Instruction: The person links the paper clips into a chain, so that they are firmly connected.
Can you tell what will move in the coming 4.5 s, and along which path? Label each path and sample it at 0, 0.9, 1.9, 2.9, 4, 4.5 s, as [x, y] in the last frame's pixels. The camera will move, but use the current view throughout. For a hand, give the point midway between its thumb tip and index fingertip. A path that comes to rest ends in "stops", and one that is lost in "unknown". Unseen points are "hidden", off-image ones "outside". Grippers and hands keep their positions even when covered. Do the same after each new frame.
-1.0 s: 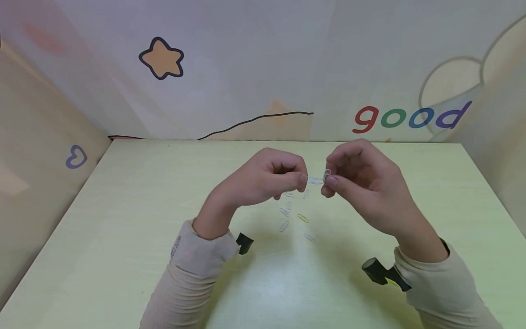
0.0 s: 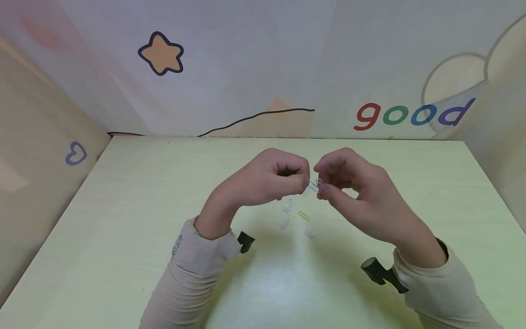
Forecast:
paper clip chain: [312, 186] [310, 182] [313, 161] [314, 164] [327, 168] [315, 179]
white paper clip: [319, 184] [315, 182] [333, 164] [327, 168] [337, 169] [336, 170]
left hand: [295, 185] [299, 182] [309, 168] [316, 171] [326, 176] [320, 179]
right hand: [320, 179] [314, 181] [334, 167] [336, 168] [343, 173] [342, 173]

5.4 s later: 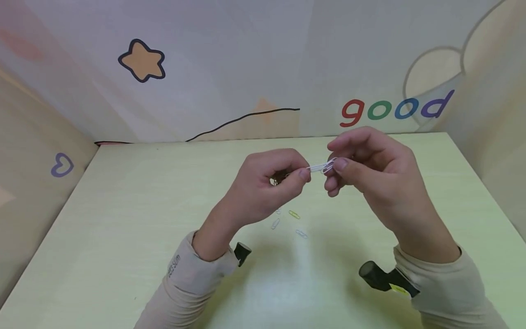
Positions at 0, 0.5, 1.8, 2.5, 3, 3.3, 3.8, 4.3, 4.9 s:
paper clip chain: [307, 170] [308, 170] [297, 168] [294, 170] [291, 169] [303, 164] [308, 158] [303, 185] [309, 167]
white paper clip: [328, 166] [328, 168] [320, 159] [312, 158] [313, 160] [316, 160] [324, 154] [318, 163] [317, 165]
left hand: [305, 178] [303, 179] [300, 173] [295, 175] [294, 174] [295, 172] [294, 169] [309, 174] [306, 179]
right hand: [331, 158] [331, 161] [326, 153] [318, 156] [321, 157] [326, 157] [337, 151] [328, 158] [323, 161]

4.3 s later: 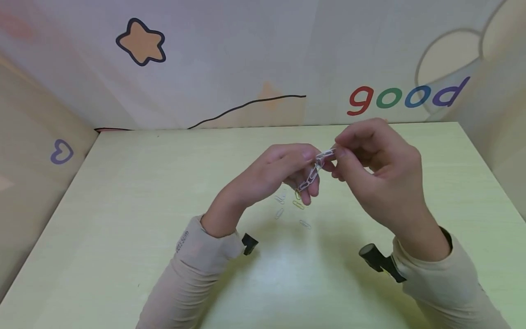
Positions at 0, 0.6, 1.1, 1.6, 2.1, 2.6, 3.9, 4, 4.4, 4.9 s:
paper clip chain: [311, 176] [317, 157] [300, 140] [296, 139] [300, 141] [304, 146] [302, 131] [303, 133] [309, 140] [309, 152]
white paper clip: [327, 154] [326, 155] [306, 134] [301, 131] [304, 134] [309, 139] [306, 127] [307, 129] [312, 137] [311, 148]
white paper clip: [301, 180] [301, 180] [301, 180] [301, 180] [301, 180] [301, 185] [320, 139] [323, 134] [323, 132] [320, 139]
left hand: [316, 164] [313, 170] [303, 155] [298, 153] [301, 154] [305, 158] [303, 147] [304, 147] [308, 153] [306, 166]
right hand: [338, 147] [333, 151] [314, 155] [303, 173] [300, 177] [305, 182] [317, 135] [320, 132] [323, 132] [321, 136]

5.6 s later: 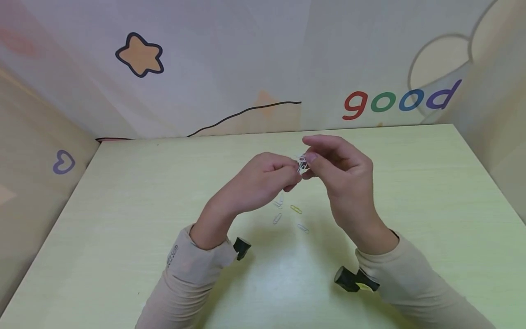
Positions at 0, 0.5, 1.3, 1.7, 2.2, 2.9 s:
paper clip chain: [300, 169] [298, 164] [285, 185] [263, 186] [253, 186] [252, 190]
white paper clip: [303, 163] [305, 163] [313, 156] [299, 145] [296, 144] [294, 148]
yellow paper clip: [296, 209] [296, 209] [296, 209] [296, 209] [296, 209] [296, 192]
left hand: [288, 181] [286, 177] [304, 170] [290, 161] stops
right hand: [305, 150] [303, 164] [310, 161] [295, 189] [297, 203] [301, 194]

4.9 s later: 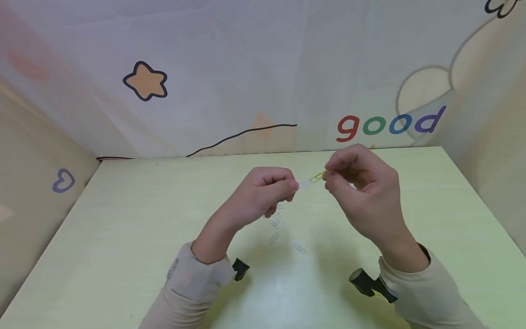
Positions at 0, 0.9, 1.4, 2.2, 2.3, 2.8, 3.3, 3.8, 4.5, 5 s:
paper clip chain: [302, 185] [276, 211] [267, 204] [260, 193] [259, 194] [257, 195] [258, 195] [262, 196] [262, 207] [263, 211]
yellow paper clip: [317, 177] [307, 183] [298, 174] [283, 161] [283, 162] [282, 163] [285, 164] [291, 167] [301, 181] [301, 175]
white paper clip: [279, 207] hidden hidden hidden hidden [285, 206] [295, 208] [295, 205] [302, 190] [308, 177]
left hand: [291, 193] [297, 192] [286, 187] [276, 181] [276, 181] [275, 182] [277, 182] [281, 183] [288, 187] [289, 184]
right hand: [326, 171] [317, 179] [296, 184] [288, 205] [288, 206] [288, 207] [300, 203] [294, 203] [304, 187] [315, 177]

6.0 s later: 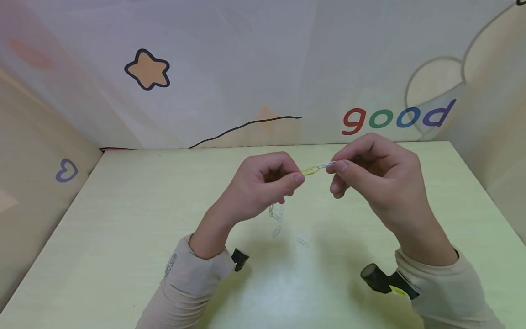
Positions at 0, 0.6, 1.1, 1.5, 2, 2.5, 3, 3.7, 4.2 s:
paper clip chain: [272, 208] [298, 210] [270, 191] [249, 196] [248, 197] [257, 201] [263, 199] [263, 201] [266, 206]
yellow paper clip: [310, 171] [299, 194] hidden hidden hidden hidden hidden hidden hidden
white paper clip: [326, 165] [313, 179] [299, 162] [291, 159] [289, 159] [289, 160] [294, 162] [297, 167] [297, 166]
white paper clip: [281, 211] [281, 211] [281, 211] [281, 211] [285, 211] [287, 212] [292, 213] stops
left hand: [300, 184] [304, 187] [286, 175] [280, 172] [278, 170] [279, 172] [282, 174] stops
right hand: [335, 166] [323, 178] [298, 174] [283, 203] [292, 206] [293, 209] [299, 211] [300, 213] [298, 208]

